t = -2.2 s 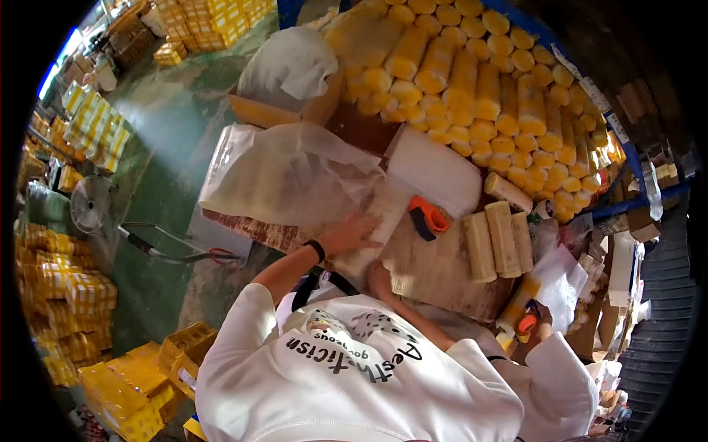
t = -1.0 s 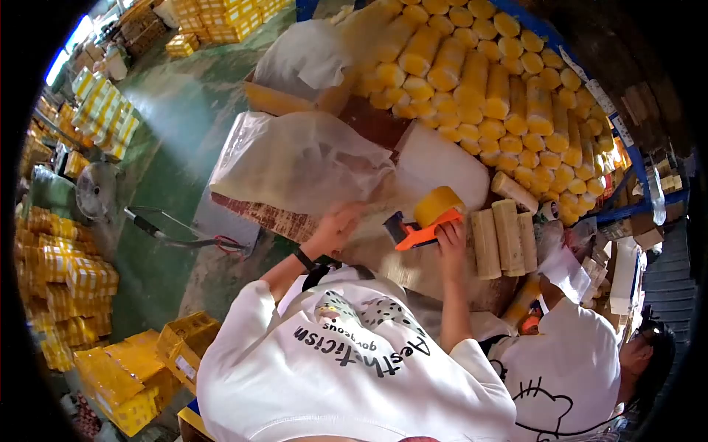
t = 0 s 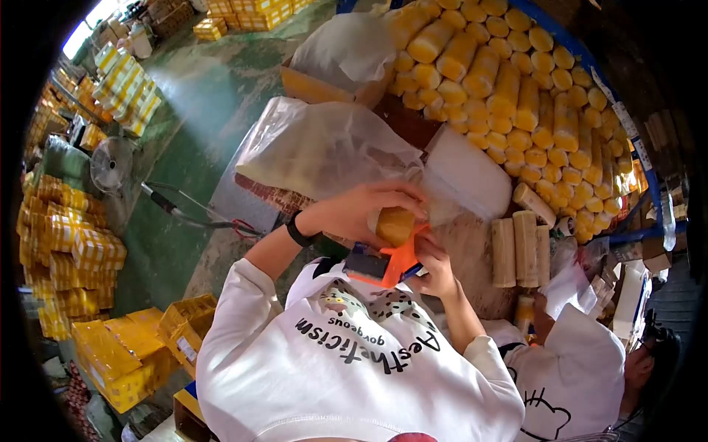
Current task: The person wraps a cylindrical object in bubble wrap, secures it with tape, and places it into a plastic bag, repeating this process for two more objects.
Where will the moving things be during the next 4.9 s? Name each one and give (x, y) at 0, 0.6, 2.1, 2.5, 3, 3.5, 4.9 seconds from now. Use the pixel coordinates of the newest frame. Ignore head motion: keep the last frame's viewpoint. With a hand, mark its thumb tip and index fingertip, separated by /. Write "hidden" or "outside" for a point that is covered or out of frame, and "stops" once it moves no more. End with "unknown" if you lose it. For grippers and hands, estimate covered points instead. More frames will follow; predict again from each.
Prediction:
orange tape dispenser with yellow tape roll: (389, 245) (362, 294) (434, 306) (434, 300) (439, 284) (429, 276) (404, 301)
left hand: (390, 252)/(420, 222) (376, 246)/(379, 254) (406, 321)/(418, 282) (404, 313)/(415, 271) (406, 291)/(418, 253) (402, 281)/(406, 248) (384, 282)/(402, 270)
right hand: (401, 270)/(403, 252) (395, 300)/(382, 285) (444, 287)/(430, 282) (444, 281)/(433, 273) (448, 273)/(440, 269) (447, 269)/(434, 258) (420, 290)/(416, 284)

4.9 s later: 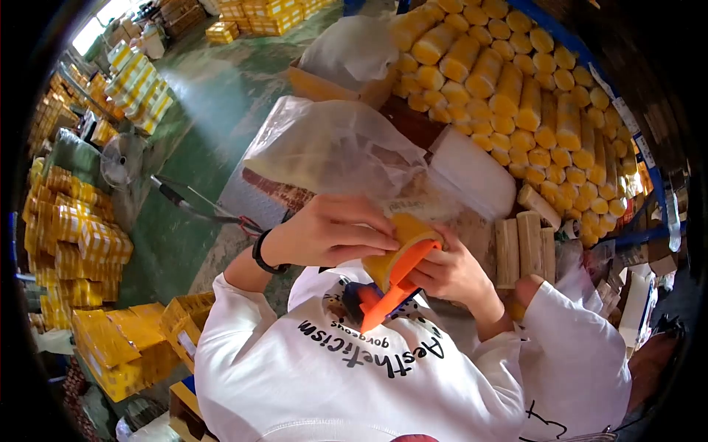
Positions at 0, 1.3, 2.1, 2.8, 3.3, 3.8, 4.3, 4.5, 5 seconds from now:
orange tape dispenser with yellow tape roll: (393, 271) (389, 278) (391, 272) (387, 268) (380, 269) (381, 269) (381, 268) (378, 268) (359, 277)
left hand: (376, 258)/(393, 244) (376, 250)/(387, 241) (377, 240)/(392, 231) (377, 236)/(388, 229) (374, 237)/(370, 227) (362, 230)/(370, 217) (364, 228)/(377, 219) (358, 229)/(363, 223) (344, 256)/(345, 250)
right hand: (417, 275)/(412, 268) (414, 280)/(408, 274) (412, 278)/(406, 270) (414, 274)/(405, 266) (406, 273)/(393, 265) (414, 271)/(399, 261) (409, 270)/(396, 263) (407, 271)/(391, 262) (369, 296)/(379, 269)

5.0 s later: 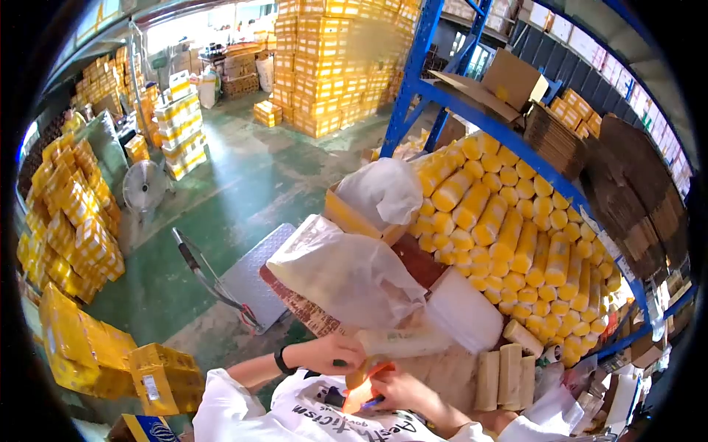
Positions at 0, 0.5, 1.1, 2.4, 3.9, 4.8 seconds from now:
orange tape dispenser with yellow tape roll: (361, 389) (358, 389) (372, 392) (352, 352) (394, 377) (409, 377)
left hand: (353, 371)/(356, 367) (347, 366)/(356, 364) (357, 371)/(365, 373) (328, 344)/(342, 338) (401, 343)/(405, 339) (402, 345)/(404, 342)
right hand: (365, 405)/(377, 385) (358, 409)/(363, 388) (373, 410)/(375, 389) (359, 377)/(357, 354) (393, 395)/(393, 382) (403, 393)/(406, 380)

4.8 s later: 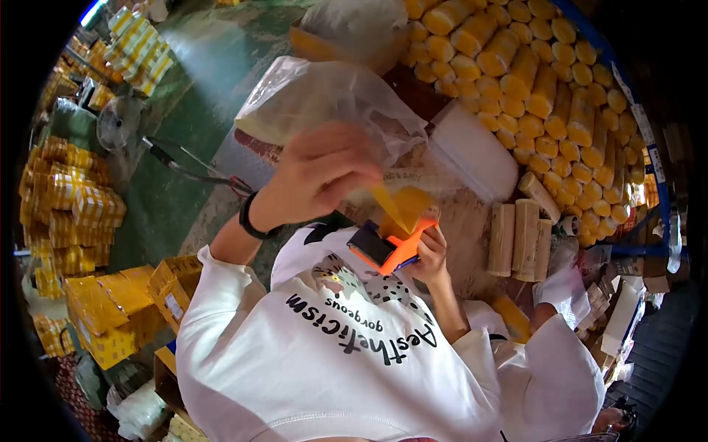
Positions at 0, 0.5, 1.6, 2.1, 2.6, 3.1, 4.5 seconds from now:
orange tape dispenser with yellow tape roll: (398, 230) (400, 237) (380, 239) (394, 237) (376, 237) (372, 246) (366, 270)
left hand: (373, 178)/(374, 171) (344, 210)/(348, 202) (418, 186)/(433, 175) (395, 201)/(422, 179) (383, 170)/(384, 169) (373, 187)/(369, 171) (307, 234)/(311, 247)
right hand: (398, 251)/(401, 234) (394, 251)/(397, 236) (405, 248)/(395, 240) (424, 232)/(409, 228) (411, 235)/(405, 235) (406, 242)/(406, 240) (404, 272)/(392, 263)

